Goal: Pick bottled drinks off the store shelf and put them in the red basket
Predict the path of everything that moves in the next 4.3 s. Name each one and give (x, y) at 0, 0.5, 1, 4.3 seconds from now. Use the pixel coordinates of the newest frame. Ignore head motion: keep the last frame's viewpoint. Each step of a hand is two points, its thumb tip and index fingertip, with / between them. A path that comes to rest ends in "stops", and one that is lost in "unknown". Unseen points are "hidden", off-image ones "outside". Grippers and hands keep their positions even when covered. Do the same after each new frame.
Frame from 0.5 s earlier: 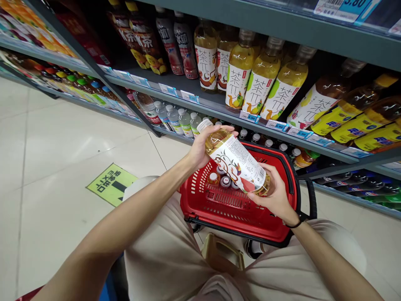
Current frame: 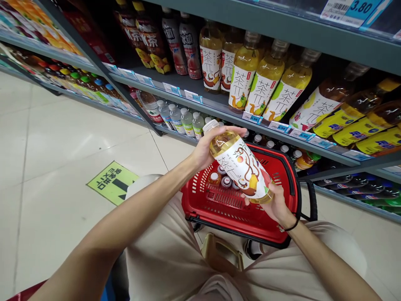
peach tea bottle with white label: (240, 164) (247, 160) (250, 163) (209, 193)
left hand: (227, 126)/(242, 130) (226, 133)/(241, 123) (233, 125)/(243, 132) (226, 187)/(224, 181)
right hand: (267, 181)/(245, 178) (271, 174)/(242, 189) (269, 181)/(253, 207) (252, 188)/(252, 191)

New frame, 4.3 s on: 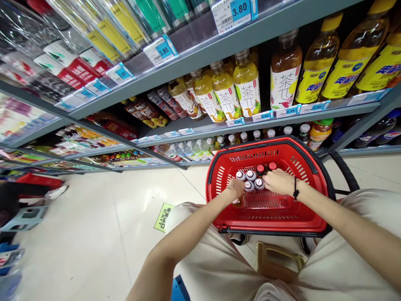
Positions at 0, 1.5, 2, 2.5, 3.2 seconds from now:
peach tea bottle with white label: (185, 99) (186, 99) (180, 108) (165, 119) (253, 180)
left hand: (246, 190)/(244, 185) (191, 99)/(180, 83) (187, 110)/(168, 95) (169, 118)/(139, 104) (239, 150)/(247, 145)
right hand: (266, 181)/(269, 184) (269, 192)/(268, 192) (270, 193)/(268, 192) unknown

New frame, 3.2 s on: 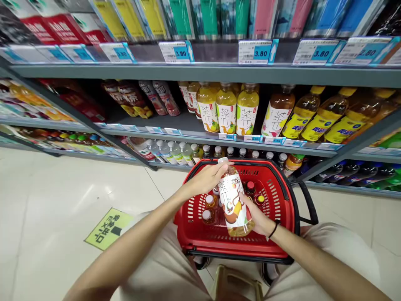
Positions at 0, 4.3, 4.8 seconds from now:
peach tea bottle with white label: (234, 199) (244, 216) (243, 218)
right hand: (237, 192)/(225, 196) (260, 206)/(220, 213) (258, 207)/(219, 213)

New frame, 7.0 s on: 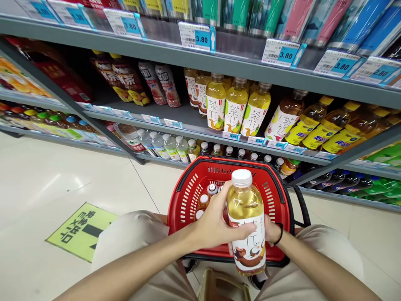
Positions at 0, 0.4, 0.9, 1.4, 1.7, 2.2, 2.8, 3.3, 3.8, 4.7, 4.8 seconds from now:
peach tea bottle with white label: (246, 224) (246, 224) (231, 190) (226, 184) (226, 181) (223, 181) (224, 183) (222, 180) (232, 182) stops
left hand: (253, 230)/(247, 190) (254, 219)/(246, 185) (233, 169)/(224, 160) (219, 162)/(221, 158) (217, 161)/(221, 152) (210, 159)/(219, 151) (205, 155)/(217, 148) (207, 154)/(217, 152) (211, 155)/(222, 155) (205, 154)/(219, 158) (205, 154)/(219, 158)
right hand: (255, 215)/(227, 225) (259, 209)/(224, 229) (240, 207)/(229, 195) (242, 204)/(225, 202) (234, 210)/(234, 195) (229, 225)/(238, 187) (251, 209)/(227, 204) (244, 194)/(227, 202) (251, 193)/(237, 219) (257, 192)/(243, 234) (257, 192)/(242, 235)

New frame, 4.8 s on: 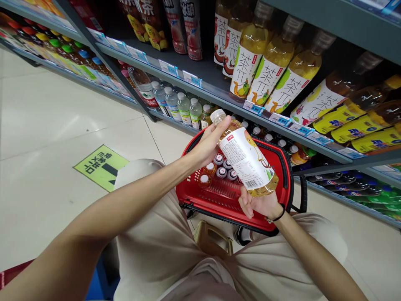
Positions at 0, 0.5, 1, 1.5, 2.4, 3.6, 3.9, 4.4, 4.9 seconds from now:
peach tea bottle with white label: (246, 156) (245, 156) (245, 155) (234, 159) (226, 160) (227, 161) (223, 155) (225, 152) (229, 156)
left hand: (228, 115)/(239, 126) (230, 117)/(239, 127) (229, 117)/(234, 126) (220, 111)/(231, 121) (219, 122)/(237, 141) (213, 103)/(228, 130) (197, 90)/(216, 116) (203, 93)/(210, 118) (197, 97)/(199, 122)
right hand: (269, 170)/(246, 203) (268, 170)/(249, 205) (265, 171)/(248, 200) (256, 171)/(232, 189) (229, 193)/(232, 174) (241, 175)/(230, 188) (255, 169)/(231, 179) (245, 178)/(243, 169) (236, 187)/(256, 166)

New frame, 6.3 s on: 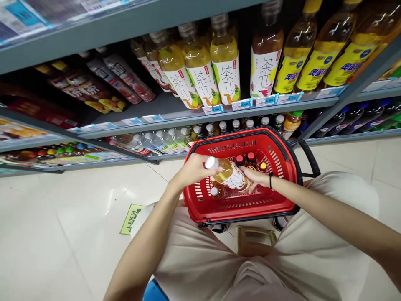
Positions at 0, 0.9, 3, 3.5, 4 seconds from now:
peach tea bottle with white label: (228, 174) (235, 188) (236, 189) (236, 189) hidden
yellow tea bottle with green fruit label: (178, 74) (178, 74) (121, 89) (176, 125) (214, 156)
left hand: (222, 170)/(209, 172) (228, 191)/(226, 189) (133, 92)/(107, 85) (180, 128)/(169, 113) (215, 149)/(205, 132)
right hand: (240, 168)/(236, 180) (250, 190)/(250, 188) (240, 178)/(241, 172) (238, 151)/(233, 153) (220, 185)/(221, 163)

